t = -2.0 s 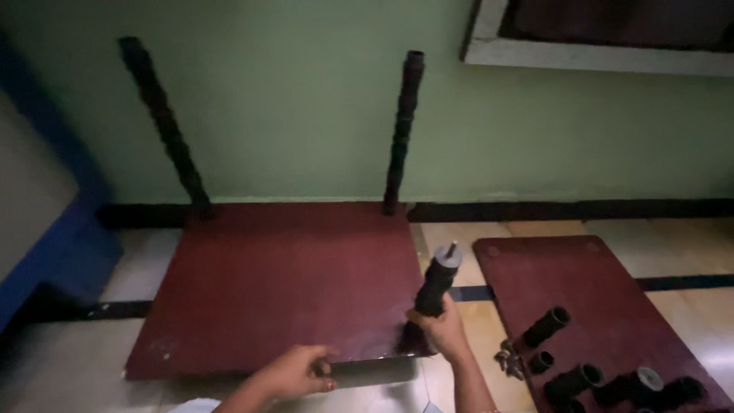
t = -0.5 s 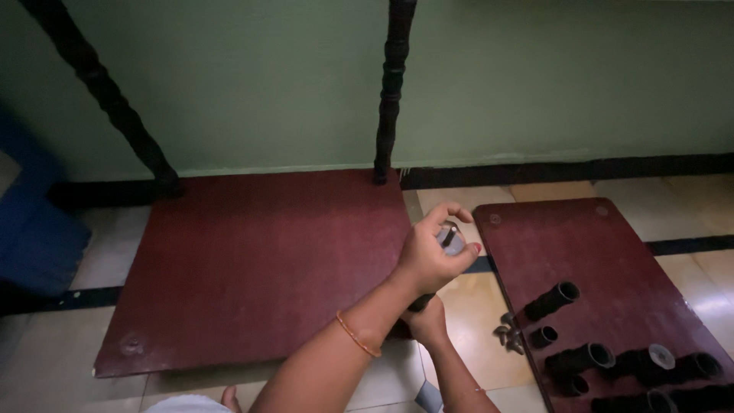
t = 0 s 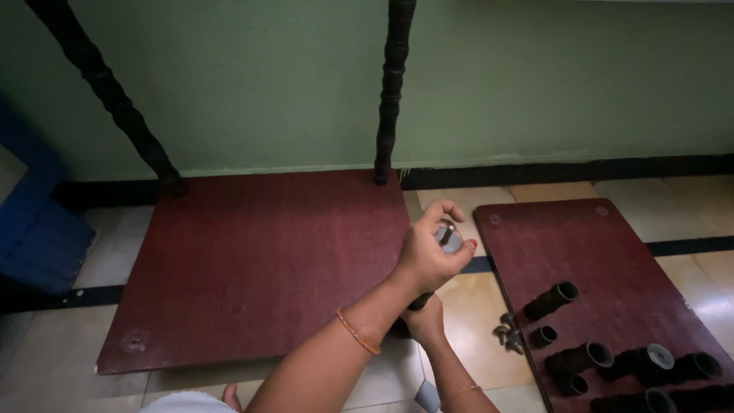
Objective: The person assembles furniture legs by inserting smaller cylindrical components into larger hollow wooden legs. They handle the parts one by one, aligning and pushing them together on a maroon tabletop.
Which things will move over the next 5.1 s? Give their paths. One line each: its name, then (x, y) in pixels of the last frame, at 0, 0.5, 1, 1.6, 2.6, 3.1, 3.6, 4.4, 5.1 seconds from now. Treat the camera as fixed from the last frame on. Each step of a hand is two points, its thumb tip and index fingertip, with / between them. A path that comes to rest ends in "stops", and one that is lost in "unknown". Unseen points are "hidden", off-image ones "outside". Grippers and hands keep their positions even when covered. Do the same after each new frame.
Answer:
black leg segment with grey cap and bolt: (437, 262) (442, 255) (437, 262) (437, 263) (419, 268) (438, 265) stops
left hand: (471, 242)/(458, 220) (470, 233)/(442, 212) (473, 253)/(443, 205) (462, 266)/(433, 214) (390, 302)/(383, 279) (363, 293)/(366, 287) stops
right hand: (392, 302)/(403, 290) (392, 301)/(404, 285) (392, 304)/(401, 286) (392, 299)/(403, 276) (406, 312)/(412, 278) (416, 298)/(433, 271) (413, 303)/(435, 265) (414, 299)/(441, 263) (413, 297)/(439, 262)

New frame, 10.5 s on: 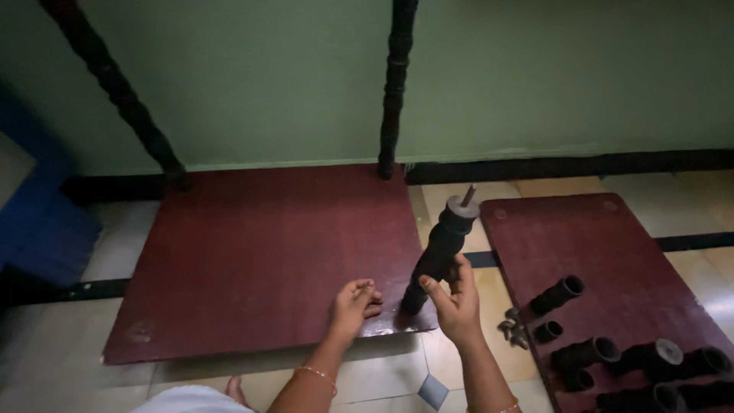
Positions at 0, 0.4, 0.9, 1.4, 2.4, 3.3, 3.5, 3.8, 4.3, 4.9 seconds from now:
black leg segment with grey cap and bolt: (446, 239) (519, 265) (656, 303) (637, 306) (594, 304) (585, 310) (589, 320) stops
left hand: (367, 287)/(370, 285) (363, 289)/(367, 285) (356, 297)/(363, 291) (358, 297)/(364, 291) (363, 298)/(366, 288) (365, 298)/(368, 288) (366, 301)/(368, 289) (370, 302)/(372, 292) (382, 311)/(378, 295) (419, 328)/(398, 286)
right hand: (425, 280)/(442, 248) (484, 279)/(525, 245) (652, 292)/(681, 293) (617, 298)/(675, 310) (586, 303)/(627, 299) (591, 313)/(621, 309) (602, 302)/(637, 299) (549, 269)/(569, 258) (409, 280)/(436, 262) (414, 283)/(435, 269)

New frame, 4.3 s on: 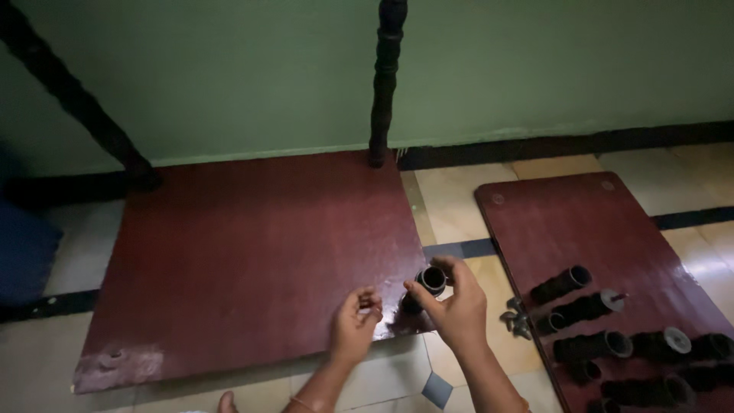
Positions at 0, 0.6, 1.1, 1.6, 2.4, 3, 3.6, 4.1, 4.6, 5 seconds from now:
left hand: (381, 309)/(376, 292) (420, 327)/(396, 283) stops
right hand: (408, 282)/(436, 260) (414, 285)/(436, 269) (415, 287)/(435, 267) (416, 288)/(434, 263) (414, 288)/(440, 258) (419, 294)/(445, 250) (421, 287)/(443, 252) (423, 289)/(445, 252) (427, 287)/(447, 251) (428, 287)/(451, 248)

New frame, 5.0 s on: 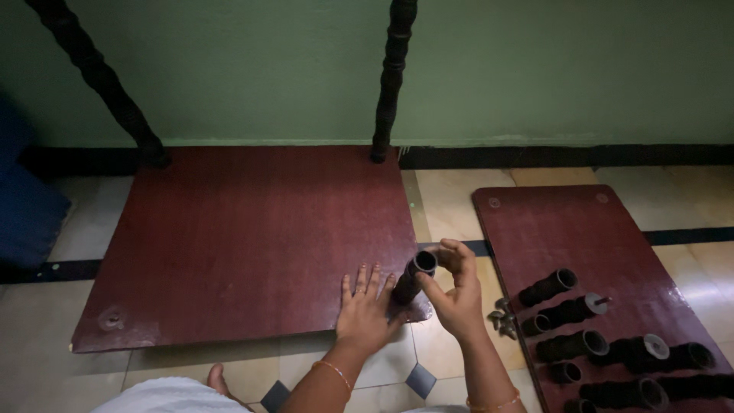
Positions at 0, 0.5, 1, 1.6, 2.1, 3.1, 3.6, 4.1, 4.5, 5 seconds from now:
short black threaded connector: (424, 263) (422, 264) (423, 262) (423, 260) (423, 257) (538, 281) (530, 291) (523, 297) hidden hidden
right hand: (418, 275)/(443, 239) (417, 278)/(439, 241) (420, 277)/(440, 239) (409, 277)/(430, 241) (421, 274)/(435, 245) (528, 271)/(548, 276) (516, 284)/(524, 284) (515, 293)/(520, 290) (503, 300)/(519, 304) (501, 302)/(511, 312)

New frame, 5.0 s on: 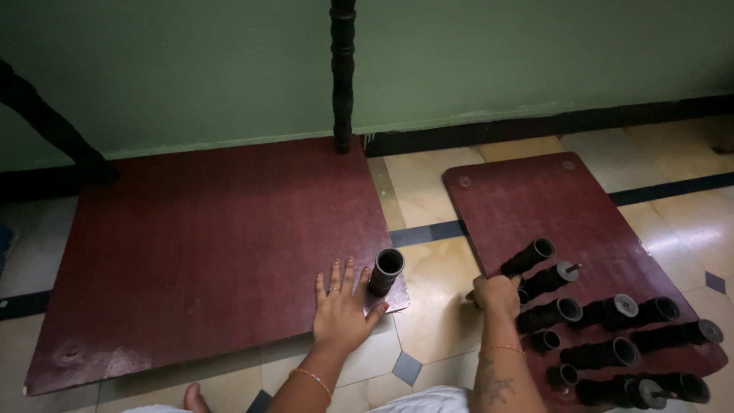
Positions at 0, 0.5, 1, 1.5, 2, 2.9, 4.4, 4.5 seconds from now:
right hand: (479, 280)/(490, 289) (474, 250)/(491, 241) (363, 266)/(380, 246) (370, 263)/(380, 251) (370, 264)/(378, 253) (364, 266)/(387, 246) (373, 271)/(392, 242) (377, 273)/(392, 242)

